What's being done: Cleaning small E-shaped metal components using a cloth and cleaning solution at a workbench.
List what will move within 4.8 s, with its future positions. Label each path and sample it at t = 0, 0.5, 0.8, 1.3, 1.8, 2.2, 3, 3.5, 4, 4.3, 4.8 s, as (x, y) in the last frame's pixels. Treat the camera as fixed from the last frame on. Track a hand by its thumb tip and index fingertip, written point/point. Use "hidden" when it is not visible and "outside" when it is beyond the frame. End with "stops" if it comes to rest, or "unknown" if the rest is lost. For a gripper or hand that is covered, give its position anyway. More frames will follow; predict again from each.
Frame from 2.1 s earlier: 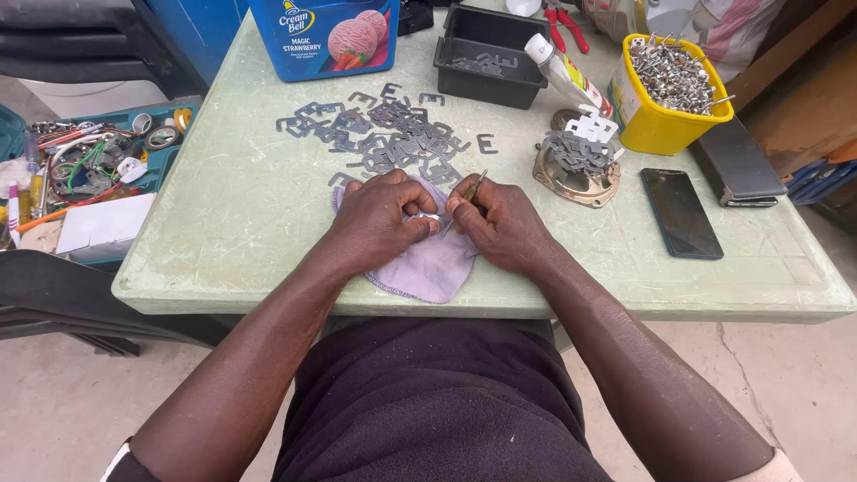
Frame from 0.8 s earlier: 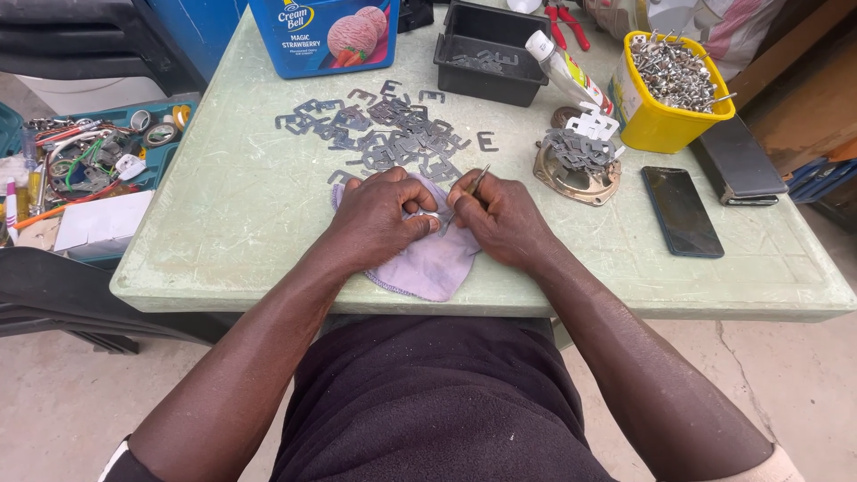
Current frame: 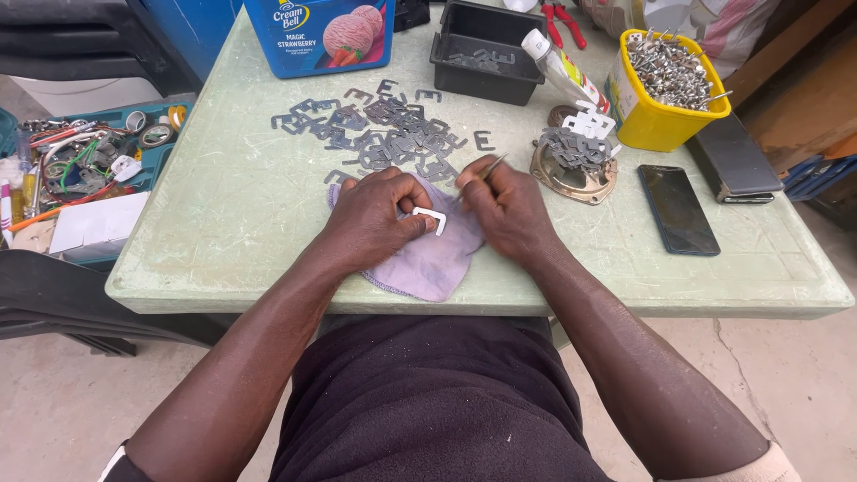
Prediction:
thin brass-handled scraper tool: (482, 175) (457, 196) (473, 190) (469, 196) (469, 191) stops
E-shaped metal plate: (430, 220) (433, 212) (434, 210) (431, 206) (428, 202) (434, 214) hidden hidden hidden hidden (440, 196)
left hand: (431, 224)/(429, 212) (422, 211)/(419, 211) (420, 214)/(418, 213) (416, 203)/(418, 205) (410, 182)/(424, 161) (424, 199)/(420, 201) (429, 216)/(442, 209) (423, 199)/(424, 215) (427, 185)/(416, 220) (427, 209)/(427, 211) (432, 172)/(434, 213)
right hand: (465, 177)/(458, 187) (440, 202)/(436, 194) (449, 187)/(448, 185) (437, 212)/(432, 192) (447, 194)/(444, 211) (452, 189)/(454, 216) (452, 190)/(451, 199) (451, 190)/(453, 209) (448, 194)/(450, 219) stops

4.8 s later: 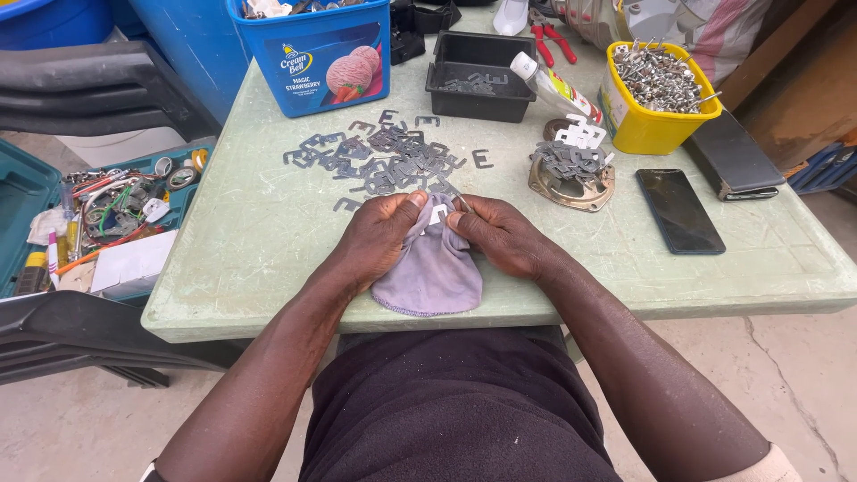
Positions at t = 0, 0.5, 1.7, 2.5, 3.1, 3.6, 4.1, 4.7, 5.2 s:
thin brass-handled scraper tool: (466, 206) (464, 205) (464, 210) (471, 217) (492, 197) (532, 182) (640, 173) (457, 145) (450, 150)
E-shaped metal plate: (437, 216) hidden (426, 224) (430, 217) (432, 212) (483, 159) hidden hidden hidden
left hand: (427, 194)/(432, 232) (428, 209)/(423, 234) (413, 190)/(407, 241) (427, 210)/(415, 248) (419, 196)/(418, 240) (415, 197)/(413, 243) (422, 210)/(412, 242) (435, 237)/(421, 255) (437, 236)/(417, 257)
right hand: (445, 212)/(453, 235) (449, 204)/(457, 233) (443, 213)/(454, 238) (439, 222)/(451, 234) (455, 193)/(449, 196) (497, 174)/(495, 169) (626, 146)/(616, 134) (450, 154)/(446, 152) (436, 164)/(434, 162)

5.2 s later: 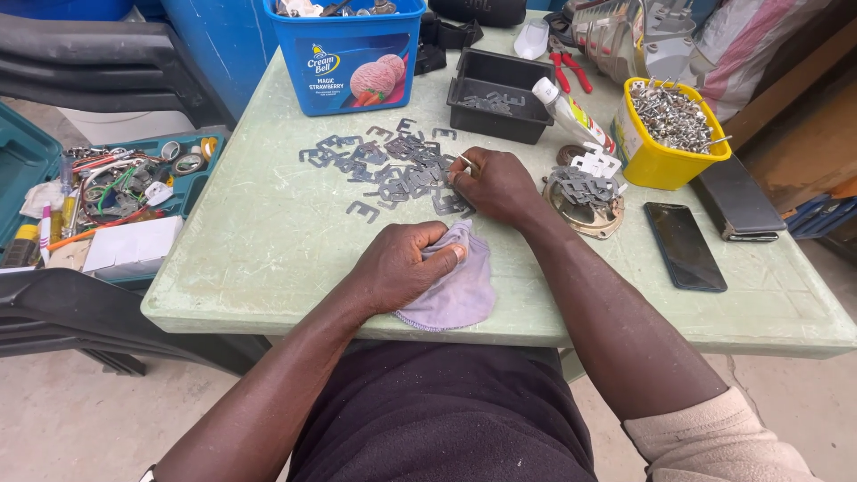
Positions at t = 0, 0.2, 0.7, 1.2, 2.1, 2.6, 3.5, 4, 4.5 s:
lilac cloth: (451, 284) (451, 284) (450, 284) (443, 276) (436, 275) (433, 271) (447, 297) (437, 284) (438, 281)
thin brass-handled scraper tool: (471, 165) (470, 169) (489, 152) (508, 154) (492, 219) (488, 221) (525, 218) (504, 244) (501, 257)
E-shaped metal plate: hidden hidden (462, 166) (473, 173) (449, 214) (457, 210) (502, 214) (462, 236) (441, 229)
left hand: (457, 249)/(434, 267) (456, 248)/(435, 267) (454, 247)/(437, 265) (442, 224)/(446, 232) (435, 218)/(445, 216) (403, 192)/(434, 200) (457, 269)/(461, 261) (444, 239)/(442, 229) (439, 241)/(434, 224)
right hand: (456, 177)/(454, 175) (453, 184)/(458, 173) (471, 146)/(466, 155) (473, 147)/(469, 165) (468, 216)/(463, 225) (466, 223)/(461, 232) (519, 225)/(497, 232) (477, 241)/(473, 254) (503, 238)/(512, 231)

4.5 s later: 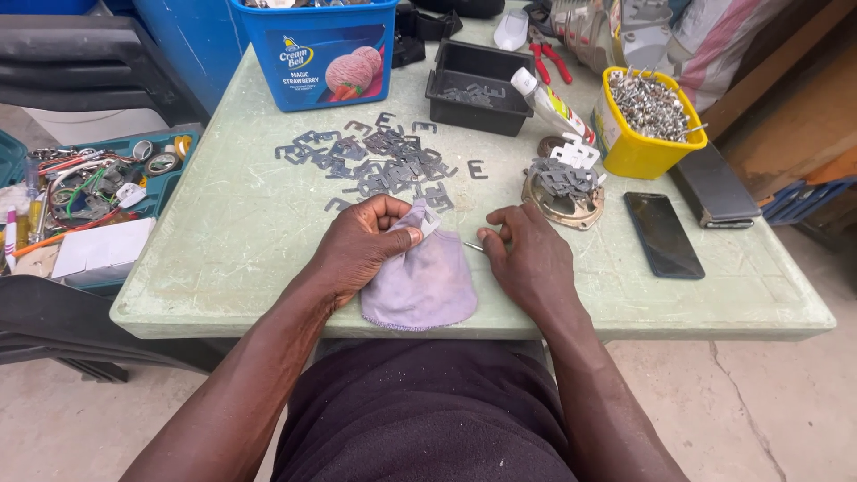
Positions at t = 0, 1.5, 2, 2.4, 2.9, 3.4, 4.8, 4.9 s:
E-shaped metal plate: (420, 224) (414, 236) (405, 234) (408, 236) stops
clear plastic bottle with white cap: (552, 107) (492, 252) (474, 263) (483, 207) (470, 233) (461, 221) stops
left hand: (419, 235)/(414, 218) (393, 213)/(402, 208) (382, 214)/(392, 208) (386, 218)/(394, 213) (375, 216)/(387, 200) (370, 220)/(377, 192) stops
right hand: (484, 231)/(493, 223) (456, 224)/(473, 164) (426, 240)/(429, 190) (444, 199)/(487, 116) (466, 238)/(466, 204) (445, 224)/(453, 197) (453, 225)/(461, 197) (453, 227)/(463, 197)

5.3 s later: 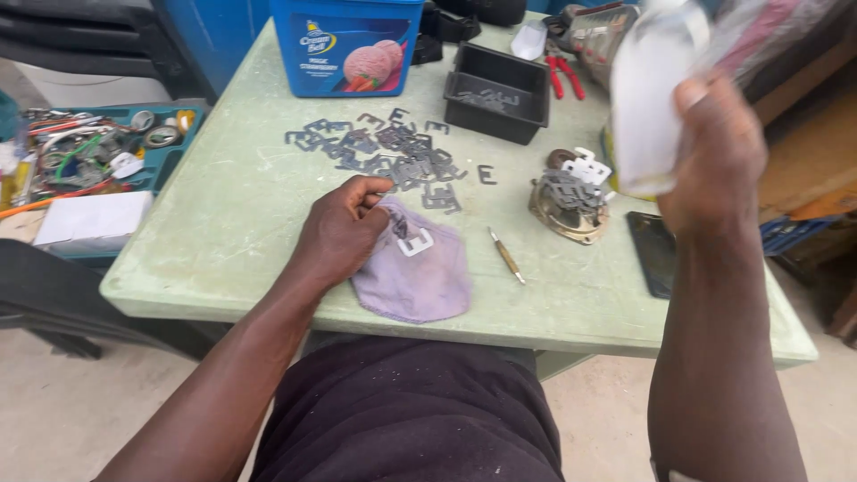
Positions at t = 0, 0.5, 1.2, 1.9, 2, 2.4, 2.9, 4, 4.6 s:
E-shaped metal plate: (415, 242) (414, 244) (416, 243) (415, 238) (421, 236) (424, 233) (436, 230) hidden hidden
clear plastic bottle with white cap: (653, 96) (603, 81) (594, 109) (599, 102) stops
left hand: (383, 209)/(390, 185) (383, 213)/(392, 190) (382, 217)/(393, 197) (385, 208)/(395, 202) (386, 208)/(394, 202) (393, 208)/(394, 219) (404, 233)/(412, 202) (427, 245)/(424, 240) (424, 236)/(431, 242)
right hand: (688, 93)/(674, 91) (586, 102)/(620, 76) (620, 63)/(675, 20) (426, 249)/(432, 238) (434, 247)/(436, 238) (440, 237)/(446, 238) (448, 236)/(448, 242) (444, 236)/(441, 245) (443, 234)/(441, 241)

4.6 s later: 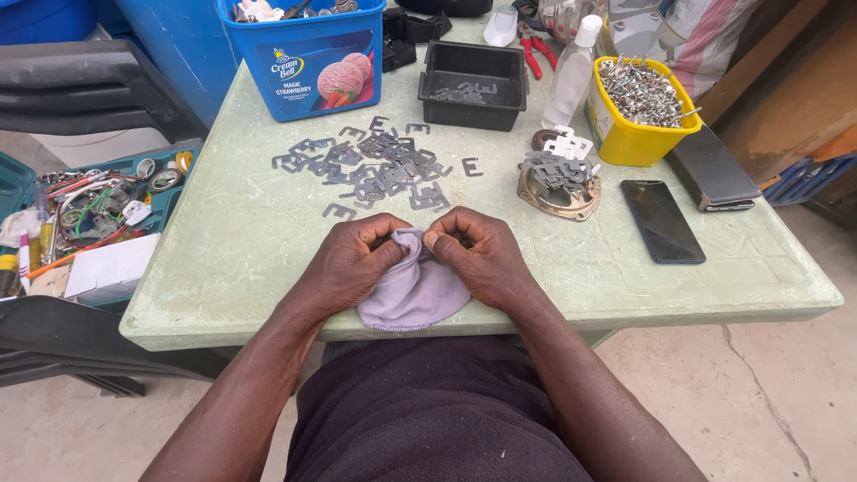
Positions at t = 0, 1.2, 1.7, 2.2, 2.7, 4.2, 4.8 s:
lilac cloth: (411, 288) (411, 288) (410, 284) (417, 253) (423, 271) (404, 202) (402, 202)
E-shaped metal plate: hidden hidden (428, 244) (444, 207) (428, 215) hidden hidden
left hand: (411, 237)/(419, 242) (412, 233)/(430, 226) (409, 226)/(412, 234) (397, 191)/(404, 193) (421, 215)/(430, 207) (409, 165)/(419, 146) (405, 149)/(411, 159)
right hand: (428, 233)/(429, 240) (428, 242)/(431, 242) (435, 236)/(436, 240) (465, 212)/(472, 177) (434, 223)/(435, 212) (422, 161)/(422, 158) (413, 169)/(408, 169)

